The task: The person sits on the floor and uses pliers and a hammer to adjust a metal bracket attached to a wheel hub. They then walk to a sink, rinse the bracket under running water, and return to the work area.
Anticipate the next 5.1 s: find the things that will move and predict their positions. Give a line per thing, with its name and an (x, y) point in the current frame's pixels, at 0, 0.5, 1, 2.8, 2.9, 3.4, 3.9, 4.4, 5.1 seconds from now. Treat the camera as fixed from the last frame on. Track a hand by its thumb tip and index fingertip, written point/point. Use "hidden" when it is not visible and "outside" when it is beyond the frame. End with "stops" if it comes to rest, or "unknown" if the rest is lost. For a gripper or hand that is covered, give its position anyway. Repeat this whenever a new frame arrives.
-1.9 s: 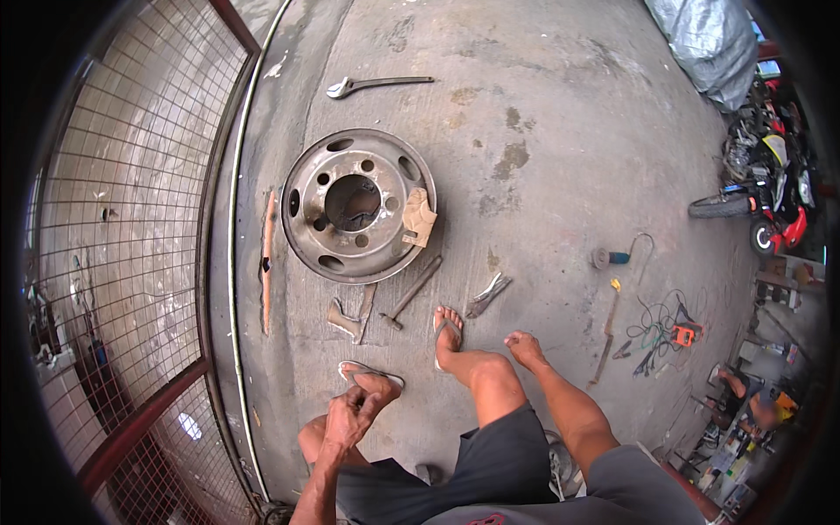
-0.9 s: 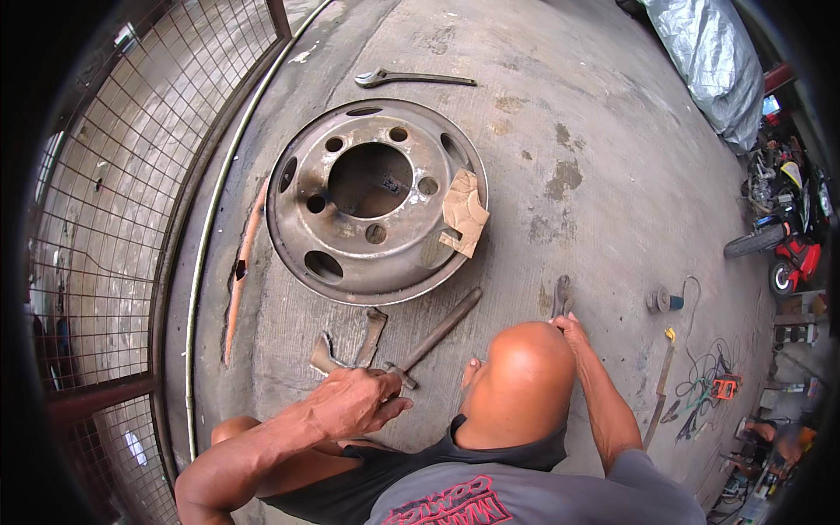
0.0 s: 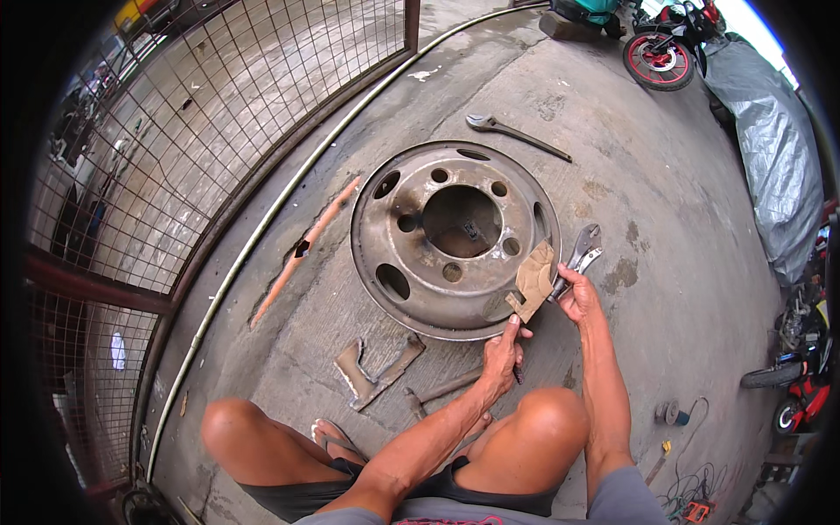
locking pliers: (575, 262) (570, 260) (572, 254) (522, 333) (517, 337) (478, 331) (478, 311) (501, 312) (504, 242)
left hand: (514, 318)/(522, 329) (525, 318)/(535, 329) (513, 319)/(521, 324) (234, 289)/(256, 304) (253, 285)/(278, 300) (475, 336)/(481, 354) (486, 330)/(489, 338) (496, 348)/(494, 340) (498, 364)/(485, 367)
right hand: (557, 265)/(550, 261) (555, 263)/(546, 262) (551, 273)/(545, 267) (511, 335)/(503, 335) (506, 340)/(497, 343) (466, 340)/(468, 345) (472, 323)/(474, 326) (530, 310)/(493, 321) (501, 252)/(510, 253)

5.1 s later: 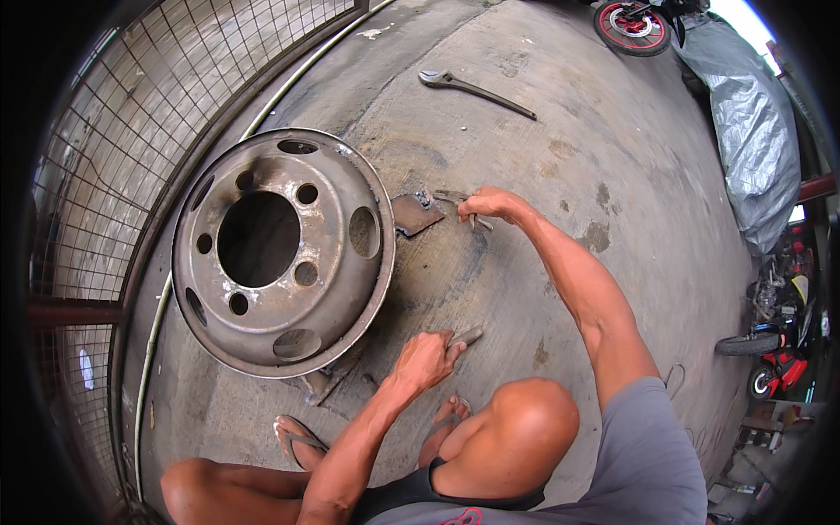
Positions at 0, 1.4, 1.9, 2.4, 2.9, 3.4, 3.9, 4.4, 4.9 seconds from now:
locking pliers: (465, 206) (481, 269) (474, 294) (463, 274) (450, 272) (451, 278) (465, 304) (483, 320) (454, 330)
rusty cut metal bracket plate: (416, 214) (416, 214) (416, 214) (416, 214) (416, 214) (421, 223) (430, 247) (514, 272) (492, 277)
small purple lighter: hidden hidden (466, 358) (458, 353) (438, 328) (451, 355) (483, 392) hidden hidden
left hand: (462, 345)/(449, 348) (476, 375)/(463, 368) (482, 287)/(494, 314) (471, 287)/(467, 304) (450, 263)/(450, 285) (465, 275)/(463, 310) (497, 332)/(495, 339) (498, 357)/(468, 365) (478, 365)/(453, 370)
right hand: (460, 218)/(471, 218) (479, 281)/(475, 270) (471, 280)/(466, 289) (474, 284)/(465, 277) (456, 269)/(450, 275) (453, 262)/(442, 283) (464, 319)/(476, 303) (482, 328)/(472, 331) (464, 324)/(450, 347)

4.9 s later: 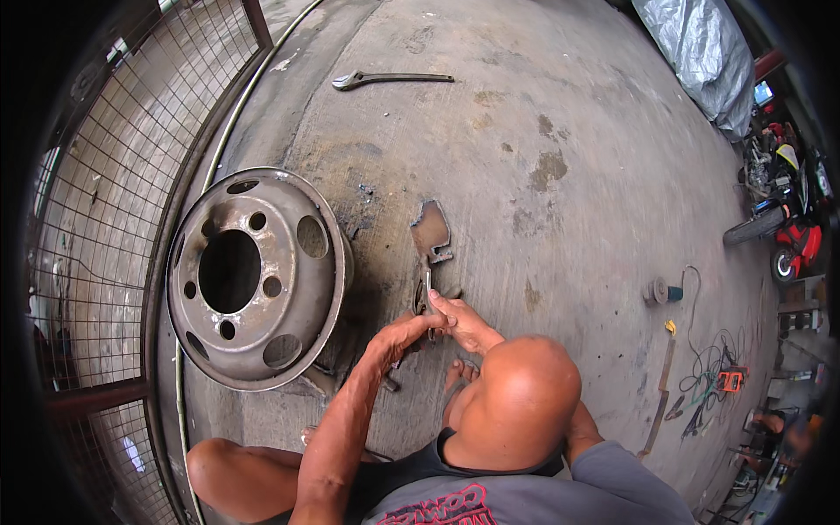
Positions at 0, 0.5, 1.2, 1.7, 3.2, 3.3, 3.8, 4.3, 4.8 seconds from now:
ball-peen hammer: (398, 366) (398, 366) (505, 308) (512, 268) (475, 264) (475, 251) (476, 246) (479, 256) (469, 277)
rusty cut metal bracket plate: (430, 231) (430, 232) (423, 229) (426, 237) (446, 229) (440, 232) (442, 236) (447, 233) (448, 227)
small purple lighter: hidden hidden (407, 357) hidden (368, 342) stops
left hand: (454, 320)/(440, 335) (420, 320)/(418, 326) (415, 318)/(436, 322) (446, 323)/(449, 332) (434, 317)/(395, 310) (430, 319)/(391, 313) (431, 318)/(393, 314) (435, 315)/(396, 309) (436, 313)/(400, 313)
right hand: (434, 287)/(430, 314) (436, 328)/(430, 312) (504, 332)/(511, 331) (509, 320)/(512, 312) (475, 292)/(482, 269) (478, 285)/(483, 259) (473, 286)/(482, 254) (475, 292)/(484, 263) (471, 298)/(480, 271)

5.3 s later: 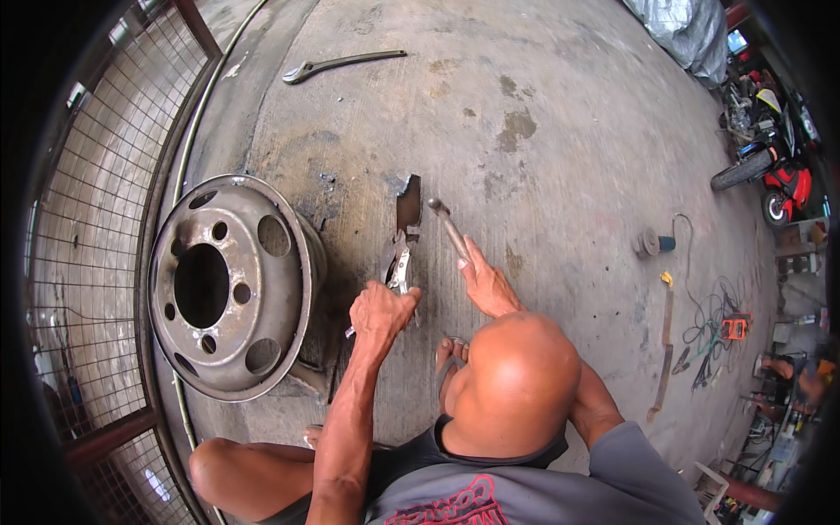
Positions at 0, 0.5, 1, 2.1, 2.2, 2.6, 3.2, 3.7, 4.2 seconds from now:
locking pliers: (398, 268) (388, 269) (386, 265) (364, 327) stops
ball-peen hammer: (453, 234) (434, 243) (435, 234) (413, 230) (403, 248) (399, 219) (424, 219) (406, 243) (411, 223)
rusty cut metal bracket plate: (408, 207) (393, 205) (393, 205) (399, 259) (399, 254) (395, 260) (400, 260) (398, 266) (394, 265)
left hand: (415, 295)/(380, 299) (398, 285)/(373, 300) (395, 282)/(371, 298) (358, 323)/(379, 341) (360, 328)/(378, 342) (357, 326)/(380, 349) (362, 319)/(378, 339) (360, 323)/(371, 336) (359, 326)/(370, 335)
right hand: (462, 264)/(468, 241) (451, 272)/(457, 260) (449, 269)/(458, 262) (439, 233)/(467, 216) (428, 246)/(450, 220) (419, 226)/(444, 208) (441, 222)/(468, 203) (423, 245)/(458, 224) (426, 233)/(460, 224)

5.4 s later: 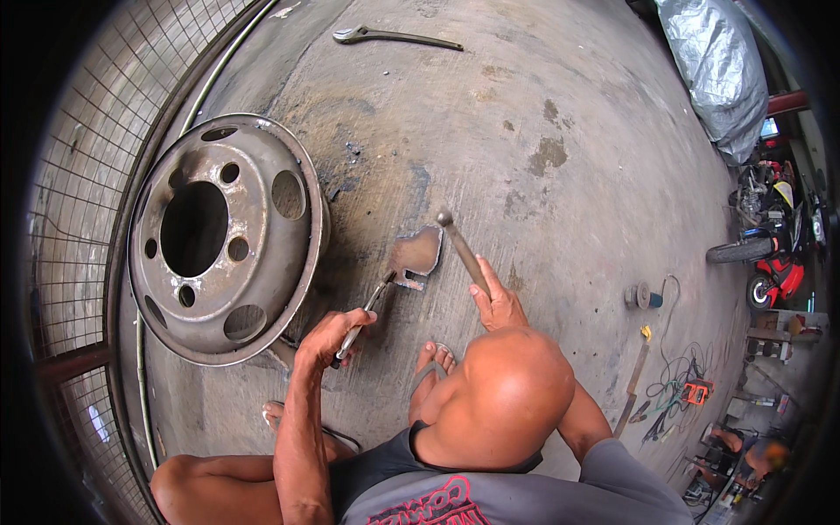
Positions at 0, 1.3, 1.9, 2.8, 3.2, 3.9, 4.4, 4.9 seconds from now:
locking pliers: (365, 314) (391, 305) (389, 308) (384, 314) (390, 310) stops
ball-peen hammer: (463, 252) (478, 269) (497, 254) (475, 265) (469, 266) (513, 251) (486, 264) (463, 271)
rusty cut metal bracket plate: (415, 256) (436, 256) (437, 253) (426, 256) (428, 253) stops
small purple lighter: hidden (317, 347) (319, 352) (319, 361) (324, 357) (329, 360) stops
left hand: (372, 319)/(361, 342) (390, 340)/(359, 327) (390, 342)/(359, 331) (388, 347)/(356, 334) (393, 345)/(361, 333) (398, 346)/(366, 338) stops
right hand: (473, 289)/(483, 258) (486, 312)/(496, 277) (496, 309)/(513, 271) (474, 318)/(500, 275) (469, 320)/(485, 281) (487, 307)/(521, 268) (475, 311)/(497, 274) (467, 318)/(483, 276)

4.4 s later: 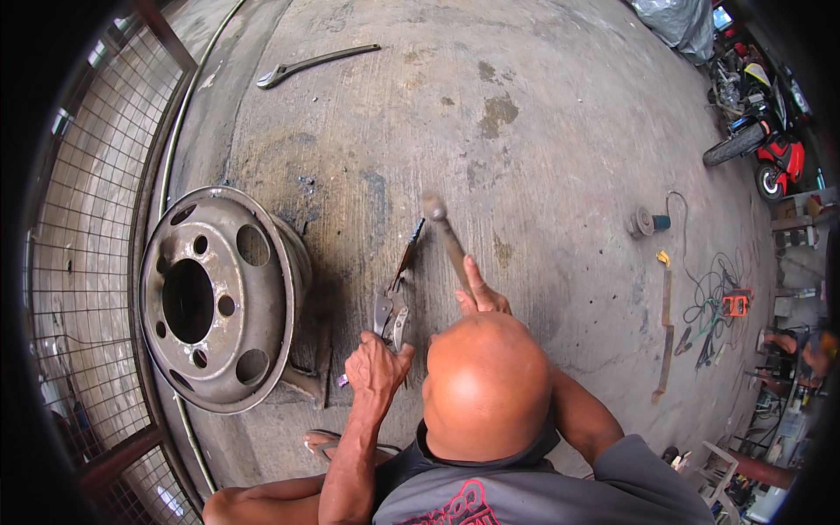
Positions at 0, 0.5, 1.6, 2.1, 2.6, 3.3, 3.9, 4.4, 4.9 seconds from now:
locking pliers: (390, 318) (390, 316) (379, 314) (380, 319) (388, 330) (398, 335) (378, 329) (429, 300) (470, 275)
ball-peen hammer: (451, 244) (434, 258) (420, 234) (438, 236) (459, 266) (474, 283) (488, 270) (487, 262) (487, 262)
rusty cut metal bracket plate: (409, 248) (407, 249) (389, 249) (387, 247) (394, 248) stops
small purple lighter: (343, 379) (344, 379) hidden hidden hidden (390, 383) hidden hidden hidden
left hand: (404, 347)/(372, 349) (404, 346)/(372, 347) (398, 340)/(367, 350) (386, 333)/(370, 356) (389, 326)/(409, 342) (388, 323)/(405, 342) (386, 330)/(390, 343) (430, 294)/(437, 305) (479, 269)/(480, 290)
right hand: (457, 293)/(465, 250) (454, 302)/(456, 257) (442, 284)/(443, 241) (453, 281)/(455, 245) (468, 304)/(474, 274) (477, 373)/(474, 350) (506, 325)/(516, 297) (441, 292)/(439, 291) (469, 295)/(472, 291)

